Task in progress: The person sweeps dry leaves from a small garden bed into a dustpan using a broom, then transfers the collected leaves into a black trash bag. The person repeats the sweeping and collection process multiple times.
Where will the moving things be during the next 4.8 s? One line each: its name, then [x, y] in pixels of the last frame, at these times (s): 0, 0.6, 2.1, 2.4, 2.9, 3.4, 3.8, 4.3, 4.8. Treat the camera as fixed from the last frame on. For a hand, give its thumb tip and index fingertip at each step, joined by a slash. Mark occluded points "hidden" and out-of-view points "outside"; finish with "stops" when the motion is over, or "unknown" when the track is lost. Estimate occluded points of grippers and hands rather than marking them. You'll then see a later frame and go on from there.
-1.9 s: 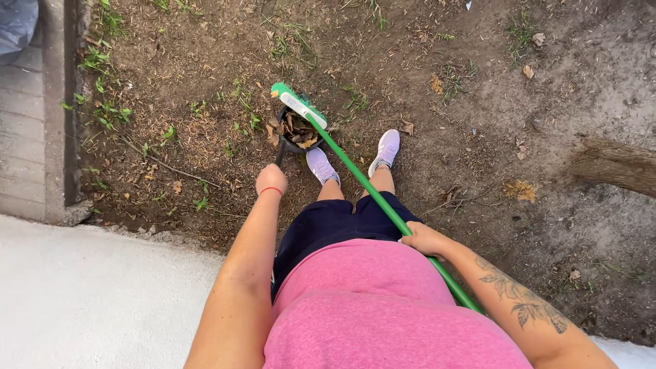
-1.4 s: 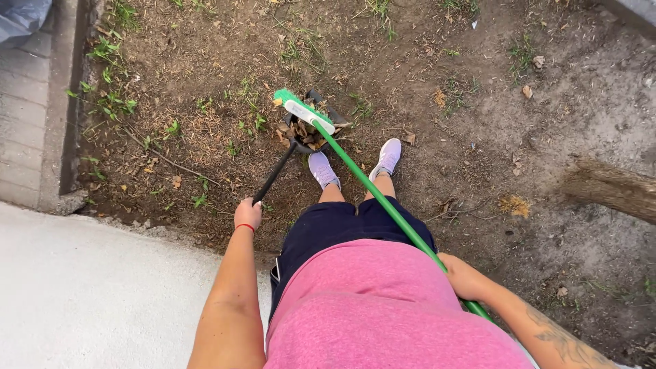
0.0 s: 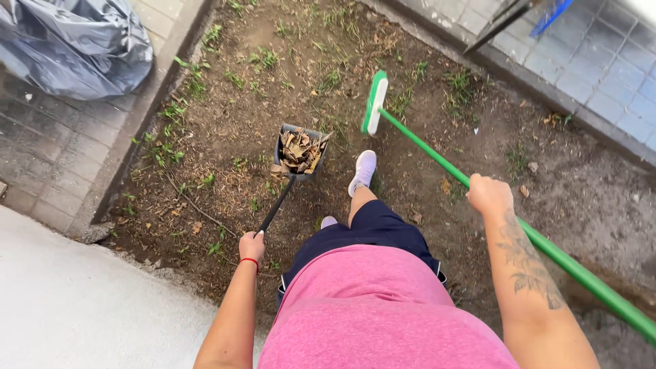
green broom: [436, 157] [414, 51] outside outside outside outside outside stops
black long-handled dustpan: [299, 156] [297, 57] outside outside outside outside outside outside outside
bunch of dry leaves: [300, 151] [297, 49] outside outside outside outside outside outside outside
left hand: [263, 231]/[260, 234] [283, 148]/[282, 153] outside outside outside outside outside outside outside
right hand: [469, 194]/[479, 188] outside/[450, 0] outside outside outside outside outside outside outside

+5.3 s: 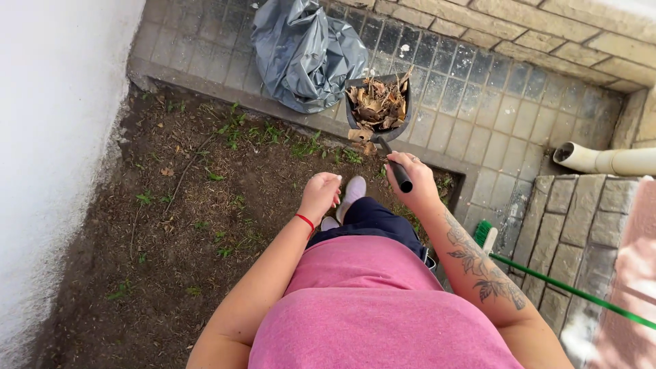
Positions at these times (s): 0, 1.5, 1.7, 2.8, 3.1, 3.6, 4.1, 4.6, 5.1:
black long-handled dustpan: [378, 110] outside outside outside outside outside outside outside outside
gray plastic trash bag: [306, 56] [306, 56] [300, 45] [285, 12] [282, 11] [275, 28] [280, 24] [293, 41] [297, 46]
bunch of dry leaves: [378, 104] outside outside outside outside outside outside outside [276, 36]
left hand: [340, 178]/[341, 181] [313, 60]/[324, 53] [312, 61]/[314, 56] [236, 30]/[220, 2] [228, 38]/[215, 11] [221, 54]/[203, 35] [229, 62]/[220, 42] [246, 73]/[239, 56] [256, 78]/[244, 67]
right hand: [388, 169]/[387, 158] [374, 28]/[372, 24] [367, 24]/[365, 21] outside outside outside outside [210, 0]/outside [220, 10]/outside

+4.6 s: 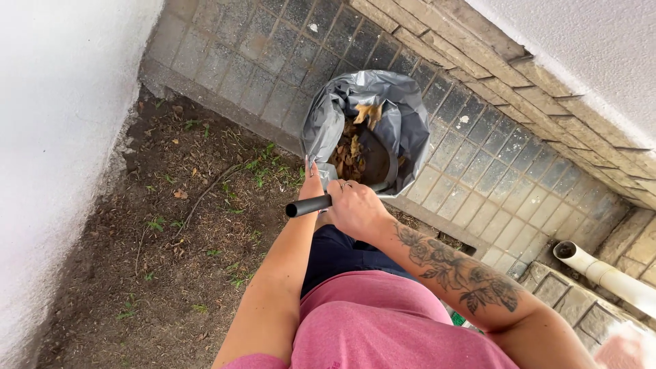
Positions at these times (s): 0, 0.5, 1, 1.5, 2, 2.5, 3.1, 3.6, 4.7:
black long-handled dustpan: [367, 158] [376, 157] [403, 164] [432, 172] [418, 127] [472, 161] [464, 187] [442, 188] [426, 172]
gray plastic trash bag: [366, 131] [369, 135] [373, 141] [385, 145] [383, 151] [389, 147] [391, 144] [408, 150] [398, 139]
bunch of dry leaves: [352, 149] [356, 144] [362, 144] [384, 140] [383, 152] [386, 145] [387, 139] [406, 142] [394, 133]
left hand: [318, 189]/[312, 163] [327, 193]/[312, 169] [318, 190]/[311, 192] [330, 187]/[328, 189] [340, 194]/[339, 195] [346, 207]/[331, 193] [334, 210]/[329, 206] [356, 205]/[350, 206] [351, 223]/[349, 210]
right hand: [332, 205]/[336, 196] [341, 218]/[343, 204] [446, 203]/[451, 200] [474, 250]/[480, 240] [415, 251]/[408, 246] [510, 247]/[518, 247] [504, 240]/[511, 240] [494, 227]/[499, 226] [406, 177]/[407, 193]

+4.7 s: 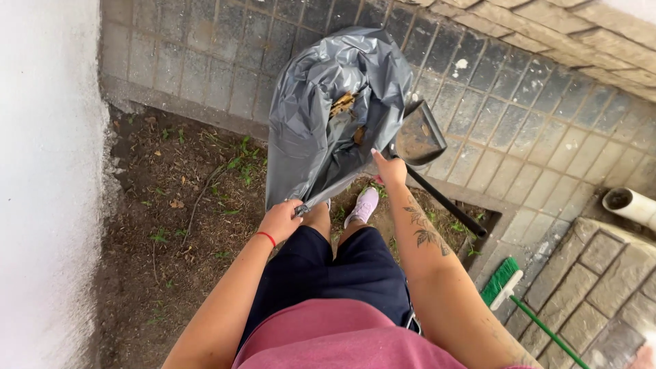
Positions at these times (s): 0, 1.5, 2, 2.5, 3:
gray plastic trash bag: [336, 113] [309, 129] [310, 129] [319, 129] [332, 126]
bunch of dry leaves: [342, 105] [308, 114] [307, 116] [312, 119] [316, 120]
left hand: [302, 220]/[303, 205] [289, 220]/[290, 212] [288, 222]/[313, 220] [312, 225]/[328, 215] [301, 223]/[303, 215]
right hand: [371, 153]/[377, 171] [343, 171]/[338, 164] [338, 159]/[353, 153] [361, 173]/[361, 171] [421, 151]/[420, 152]

